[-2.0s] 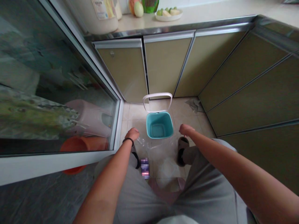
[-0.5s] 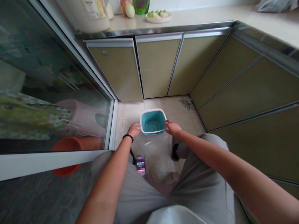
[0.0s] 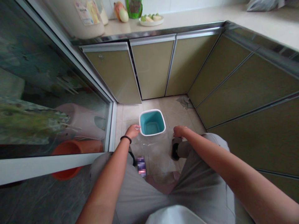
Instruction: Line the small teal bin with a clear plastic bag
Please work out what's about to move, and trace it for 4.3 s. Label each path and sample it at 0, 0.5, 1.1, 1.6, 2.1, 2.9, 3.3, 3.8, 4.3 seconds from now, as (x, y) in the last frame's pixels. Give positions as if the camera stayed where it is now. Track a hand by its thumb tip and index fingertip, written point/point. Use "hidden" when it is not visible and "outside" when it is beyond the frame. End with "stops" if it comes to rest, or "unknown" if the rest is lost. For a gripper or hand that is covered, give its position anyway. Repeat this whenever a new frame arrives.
white hinged bin rim: (152, 123) (152, 123) (152, 123) (152, 123) (152, 123) (152, 123) (153, 123) (150, 116) (147, 102)
left hand: (141, 131)/(141, 128) (135, 132)/(134, 128) (141, 136)/(141, 133) (144, 135)/(141, 138) (116, 127)/(125, 134) (134, 108)/(131, 112) (135, 132)/(132, 131) (134, 135)/(133, 131) unknown
right hand: (175, 138)/(177, 136) (174, 129)/(171, 126) (172, 132)/(171, 132) (172, 132)/(174, 135) (203, 109)/(193, 123) (154, 117)/(158, 120) (162, 134)/(160, 134) (160, 121)/(157, 121) (154, 93)/(154, 95)

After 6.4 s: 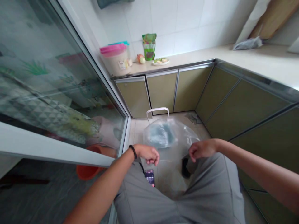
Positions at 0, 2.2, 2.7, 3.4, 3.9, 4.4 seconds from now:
clear plastic bag: (168, 140) (161, 128) (158, 126) (160, 131) (162, 134) (162, 136)
left hand: (159, 152)/(161, 151) (140, 119)/(143, 115) (149, 123)/(151, 121) (154, 129)/(157, 127) (151, 138)/(152, 139) (151, 146)/(152, 148)

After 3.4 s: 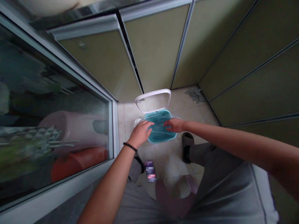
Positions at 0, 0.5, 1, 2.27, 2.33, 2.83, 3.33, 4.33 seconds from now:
left hand: (150, 130)/(154, 126) (146, 138)/(147, 138) (147, 146)/(149, 147) (141, 124)/(141, 125) (141, 123)/(141, 124) (146, 115)/(145, 116) (149, 114)/(147, 115) (146, 130)/(143, 123)
right hand: (167, 131)/(164, 128) (180, 133)/(176, 131) (183, 139)/(181, 140) (174, 119)/(172, 117) (173, 118)/(172, 118) (173, 114)/(172, 114) (171, 114)/(171, 115) (177, 126)/(173, 119)

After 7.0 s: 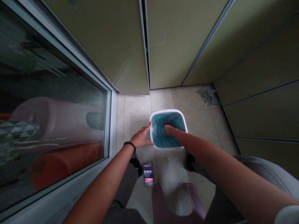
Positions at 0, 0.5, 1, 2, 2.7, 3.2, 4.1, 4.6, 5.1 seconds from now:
white hinged bin rim: (169, 129) (169, 129) (169, 129) (169, 129) (169, 129) (167, 129) (168, 118) (168, 99) (168, 99)
left hand: (153, 146)/(151, 123) (153, 145)/(151, 122) (152, 144)/(151, 123) (145, 88)/(101, 40) (155, 148)/(153, 145) (152, 147)/(150, 139) (149, 143)/(148, 136) (149, 144)/(148, 137) (147, 134)/(146, 131)

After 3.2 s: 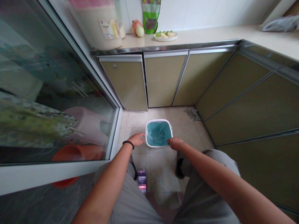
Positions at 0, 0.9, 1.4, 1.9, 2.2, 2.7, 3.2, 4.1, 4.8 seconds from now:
white hinged bin rim: (159, 133) (158, 122) (158, 110) stops
clear plastic bag: (159, 134) (159, 134) (159, 134) (159, 134) (159, 134) (159, 133) (158, 138) (169, 164) (158, 166)
left hand: (146, 141)/(145, 137) (144, 138)/(144, 135) (144, 140)/(144, 137) (143, 135)/(143, 134) (145, 130)/(143, 132) (145, 130)/(144, 132) unknown
right hand: (172, 146)/(169, 145) (173, 121)/(171, 121) (169, 102)/(169, 103) unknown

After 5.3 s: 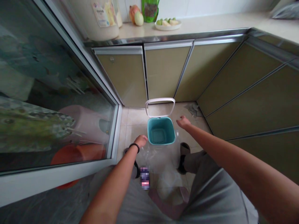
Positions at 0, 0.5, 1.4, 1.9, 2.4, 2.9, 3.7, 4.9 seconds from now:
white hinged bin rim: (160, 108) (160, 112) (162, 131) (162, 131) (162, 131) (162, 131) (162, 131) (161, 126)
left hand: (148, 141)/(148, 140) (149, 139)/(149, 137) (144, 135)/(143, 133) (152, 145)/(151, 146) (150, 119)/(144, 128) (143, 71)/(148, 92) (143, 136)/(140, 134) (146, 136)/(147, 134)
right hand: (176, 121)/(180, 118) (175, 111)/(174, 108) (184, 138)/(185, 131) (179, 147)/(181, 148) (197, 110)/(191, 127) (192, 82)/(182, 98) (172, 145)/(170, 142) (177, 133)/(175, 133)

